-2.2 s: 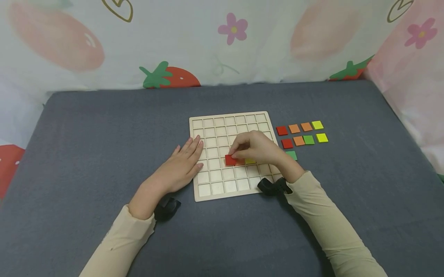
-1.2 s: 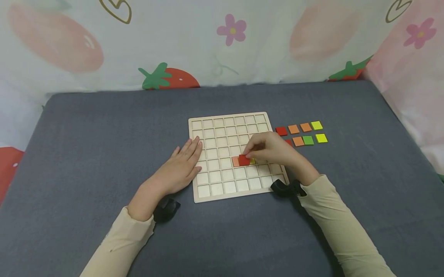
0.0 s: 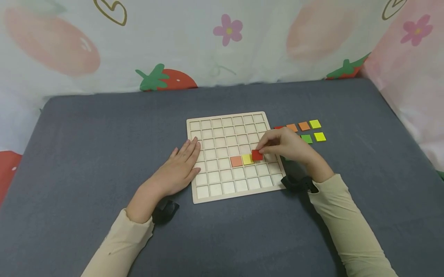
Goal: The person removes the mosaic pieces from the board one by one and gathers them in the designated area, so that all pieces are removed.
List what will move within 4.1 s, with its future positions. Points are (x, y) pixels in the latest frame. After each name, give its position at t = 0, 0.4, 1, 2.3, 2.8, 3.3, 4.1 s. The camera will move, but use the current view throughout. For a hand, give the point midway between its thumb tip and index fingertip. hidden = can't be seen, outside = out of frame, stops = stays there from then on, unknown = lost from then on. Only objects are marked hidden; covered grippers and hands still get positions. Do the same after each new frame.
red square tile: (257, 155) (261, 155) (270, 150) (287, 149) (293, 151) (298, 151) (302, 153)
right hand: (254, 151) (258, 150) (266, 146) (280, 145) (286, 146) (291, 146) (294, 148)

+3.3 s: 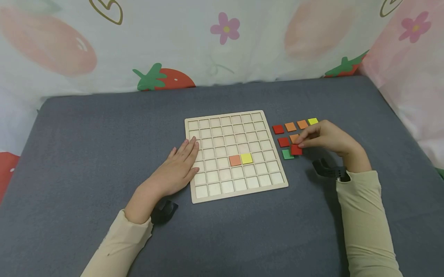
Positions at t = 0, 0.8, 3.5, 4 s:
right hand: (290, 145) (292, 147) (272, 141) (259, 143)

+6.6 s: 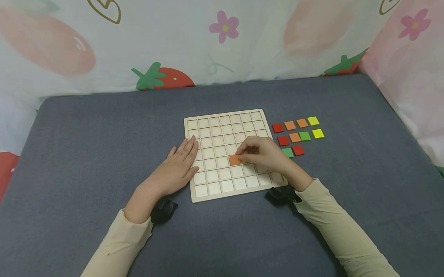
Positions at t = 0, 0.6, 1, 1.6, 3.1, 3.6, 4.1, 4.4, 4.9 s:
orange square tile: (234, 160) (235, 160) (235, 160) (236, 160) (243, 158) (247, 158) (252, 156) (255, 155) (258, 156)
right hand: (234, 156) (234, 156) (234, 156) (234, 156) (241, 153) (246, 153) (250, 152) (253, 151) (256, 151)

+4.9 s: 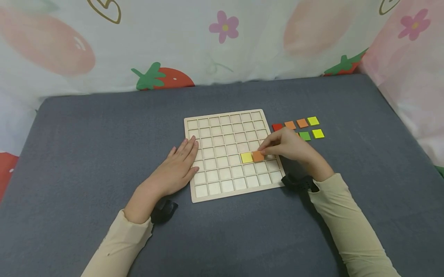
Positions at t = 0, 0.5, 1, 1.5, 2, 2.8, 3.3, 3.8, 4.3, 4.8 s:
orange square tile: (258, 156) (265, 154) (272, 153) (281, 151) (288, 152) (300, 153) (307, 152) (310, 147) stops
right hand: (256, 151) (262, 149) (269, 147) (277, 146) (284, 147) (294, 148) (301, 147) (303, 142) stops

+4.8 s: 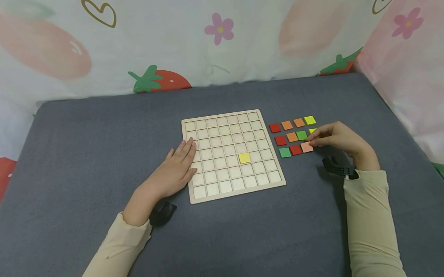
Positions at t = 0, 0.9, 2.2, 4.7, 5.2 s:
right hand: (300, 142) (301, 140) (291, 139) (245, 154) (244, 156)

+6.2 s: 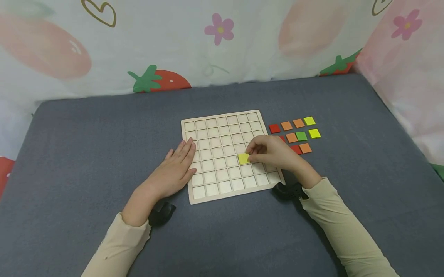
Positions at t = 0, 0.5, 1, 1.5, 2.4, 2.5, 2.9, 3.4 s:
yellow square tile: (243, 158) (244, 159) (244, 159) (244, 159) (251, 156) (251, 155) (255, 152) (263, 147)
right hand: (243, 156) (243, 155) (242, 156) (242, 155) (248, 151) (249, 151) (253, 149) (261, 144)

